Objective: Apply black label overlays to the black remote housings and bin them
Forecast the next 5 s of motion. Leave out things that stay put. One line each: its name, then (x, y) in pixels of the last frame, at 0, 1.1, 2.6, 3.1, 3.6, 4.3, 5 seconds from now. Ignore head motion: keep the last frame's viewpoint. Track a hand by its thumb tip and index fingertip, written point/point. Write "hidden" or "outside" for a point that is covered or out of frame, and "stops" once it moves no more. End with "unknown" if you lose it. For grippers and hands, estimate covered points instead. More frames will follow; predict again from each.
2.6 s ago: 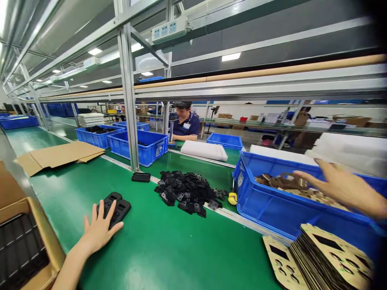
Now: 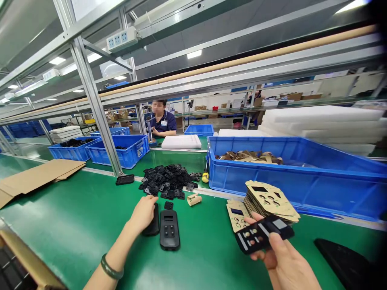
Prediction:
black remote housing: (152, 221) (152, 221) (152, 220) (139, 221) stops
black remote housing: (169, 230) (169, 230) (169, 230) (172, 229) (202, 236) (207, 251) (214, 258)
black label overlay: (264, 234) hidden hidden hidden (249, 257) (223, 255) (216, 259)
small black square piece: (169, 205) (145, 211) hidden hidden hidden hidden hidden
left hand: (154, 206)/(161, 199) (144, 213)/(146, 213) (151, 227)/(157, 216) (180, 234)/(165, 207) (210, 244)/(196, 211) (203, 235)/(211, 233) (206, 239)/(215, 234)

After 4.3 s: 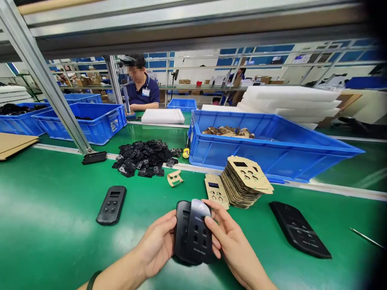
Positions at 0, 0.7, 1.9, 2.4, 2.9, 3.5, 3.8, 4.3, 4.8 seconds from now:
black remote housing: (111, 205) (111, 205) (111, 205) (111, 205) (111, 205) (111, 205) (111, 205) (111, 205) (126, 195)
black remote housing: (184, 232) (192, 237) (190, 237) (297, 221) (305, 227) stops
black label overlay: (200, 232) (193, 236) (190, 235) (298, 219) (307, 227) stops
black label overlay: (216, 191) (216, 191) (216, 191) (216, 191) (215, 188) (195, 226) (186, 237) (242, 201) (222, 210)
tan backing paper: hidden hidden hidden hidden hidden hidden (179, 227) (172, 179) (182, 188)
left hand: (181, 217)/(189, 211) (184, 220)/(193, 212) (198, 240)/(187, 208) (199, 260)/(195, 217) (188, 235)/(186, 212) (180, 217)/(174, 220) (181, 224)/(178, 226) (174, 187)/(176, 182) (126, 207)/(117, 177)
right hand: (206, 215)/(203, 202) (196, 223)/(194, 205) (197, 222)/(196, 205) (293, 220)/(309, 226) (216, 206)/(208, 196) (194, 230)/(190, 203) (189, 253)/(184, 212) (254, 201)/(239, 184) (234, 209)/(215, 192)

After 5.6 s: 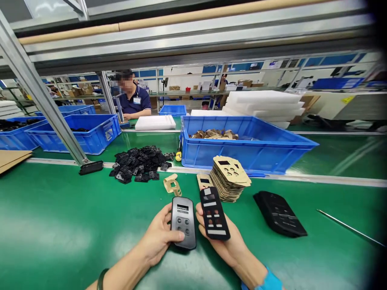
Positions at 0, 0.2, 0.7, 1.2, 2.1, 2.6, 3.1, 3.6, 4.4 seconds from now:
black remote housing: (183, 222) (184, 223) (185, 226) (186, 227) (186, 228) (188, 225) (192, 220) (279, 208) (294, 216)
black label overlay: (214, 213) (218, 211) (187, 223) (186, 224) (186, 225) (188, 223) (194, 218) (281, 206) (297, 214)
tan backing paper: (171, 182) (171, 182) (171, 182) (171, 182) (171, 182) (171, 182) (171, 182) (171, 182) (165, 188)
tan backing paper: (176, 188) (176, 188) (176, 188) (176, 188) (176, 188) (176, 188) (176, 188) (176, 188) (167, 190)
left hand: (186, 233)/(181, 203) (186, 237)/(180, 202) (178, 212)/(181, 205) (180, 214)/(182, 206) (191, 227)/(185, 203) (195, 232)/(186, 209) (197, 242)/(182, 205) (195, 245)/(196, 217) (159, 206)/(154, 192)
right hand: (211, 204)/(207, 208) (211, 206)/(209, 203) (194, 210)/(192, 200) (192, 213)/(190, 204) (192, 213)/(189, 204) (194, 211)/(192, 202) (188, 223)/(200, 192) (275, 198)/(289, 200) (158, 181)/(159, 174)

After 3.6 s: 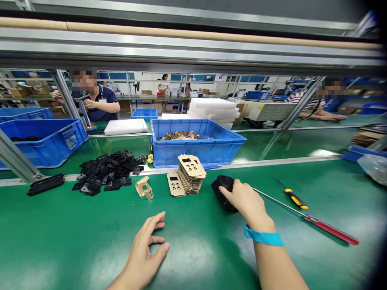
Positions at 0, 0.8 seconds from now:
tan backing paper: (148, 192) (139, 195)
left hand: (164, 242)/(165, 215) (129, 213)/(124, 199)
right hand: (223, 185)/(231, 184) (129, 187)/(130, 180)

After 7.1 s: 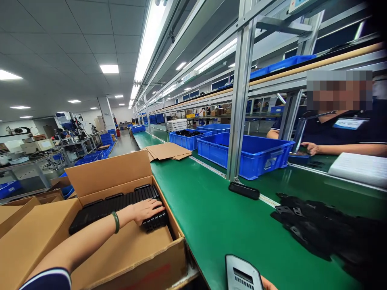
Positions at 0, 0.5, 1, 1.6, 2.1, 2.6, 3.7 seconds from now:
bunch of black remote housings: (154, 214) (150, 216) (144, 214) hidden hidden hidden hidden
left hand: (144, 226)/(165, 208) (141, 225)/(162, 211) (137, 225)/(151, 203) unknown

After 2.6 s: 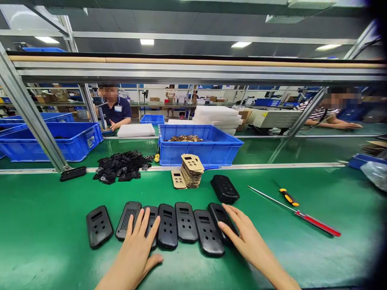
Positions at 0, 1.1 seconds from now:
bunch of black remote housings: (181, 225) (170, 224)
left hand: (160, 254)/(163, 218) (116, 235)/(120, 219)
right hand: (220, 223)/(218, 207) (210, 235)/(207, 214)

